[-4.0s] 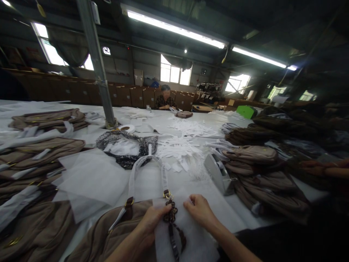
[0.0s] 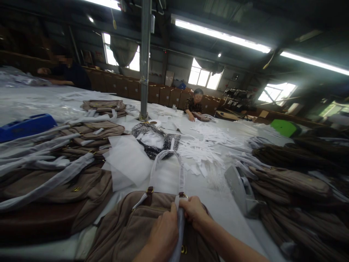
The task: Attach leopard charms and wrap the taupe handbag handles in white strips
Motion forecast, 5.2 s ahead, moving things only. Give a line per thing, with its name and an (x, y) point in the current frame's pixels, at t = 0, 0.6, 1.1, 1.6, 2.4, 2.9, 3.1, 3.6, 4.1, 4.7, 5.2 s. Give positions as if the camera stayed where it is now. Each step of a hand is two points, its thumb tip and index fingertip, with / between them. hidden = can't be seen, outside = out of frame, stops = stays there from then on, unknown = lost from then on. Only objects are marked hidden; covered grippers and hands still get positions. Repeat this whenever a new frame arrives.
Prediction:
white foam wrapping sheet: (179, 229) (179, 223) (170, 232) (172, 231) hidden hidden hidden (176, 224) (177, 230) (178, 232) (176, 232)
piece of clear tape: hidden hidden hidden hidden hidden (258, 200) (259, 206) (250, 219) (180, 199) (178, 201) (177, 200)
left hand: (171, 219)/(176, 206) (183, 217)/(180, 206) (174, 199)/(176, 208) (184, 204)/(182, 209) unknown

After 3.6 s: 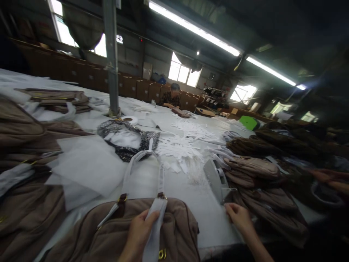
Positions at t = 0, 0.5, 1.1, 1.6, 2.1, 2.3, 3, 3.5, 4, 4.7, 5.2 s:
white foam wrapping sheet: (154, 231) (155, 239) (156, 241) (153, 242) (148, 239) (146, 240) (154, 242) (152, 248) (151, 247) (150, 249) (145, 250)
piece of clear tape: (224, 206) (158, 203) (155, 206) (155, 205) (159, 203) (159, 204) hidden hidden hidden hidden hidden
left hand: (159, 211)/(160, 213) (159, 212)/(162, 211) (159, 213)/(162, 211) (158, 212)/(160, 211) (160, 207)/(163, 214) (159, 207)/(162, 213) (161, 211)/(164, 221) (161, 220)/(163, 216) (141, 248)/(145, 225) (142, 252)/(148, 229) (142, 253)/(145, 238)
right hand: (224, 204)/(224, 211) (162, 203)/(164, 212) (159, 203)/(164, 211) (156, 201)/(163, 198) (163, 201)/(162, 198) (164, 204)/(162, 197) (162, 223)/(160, 235) (153, 233)/(152, 236) (151, 236)/(148, 240) stops

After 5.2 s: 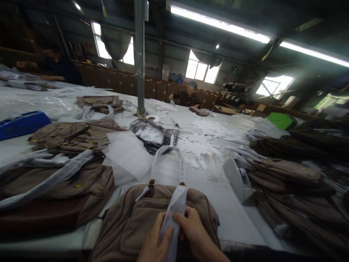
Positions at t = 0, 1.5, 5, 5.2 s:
white foam wrapping sheet: (172, 224) (168, 232) hidden (173, 228)
piece of clear tape: hidden hidden (257, 213) (202, 223)
left hand: (171, 225)/(172, 216) (171, 209)/(176, 226) unknown
right hand: (175, 214)/(173, 216) (173, 206)/(174, 217) (259, 210)/(258, 216) (206, 223)/(204, 230)

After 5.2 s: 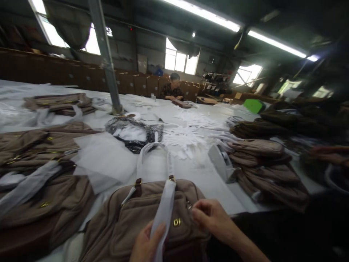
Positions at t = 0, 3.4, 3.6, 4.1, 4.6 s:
white foam wrapping sheet: (162, 221) (171, 211) (171, 208) (171, 203) (170, 198)
right hand: (193, 208)/(192, 214) (172, 221)/(166, 221) unknown

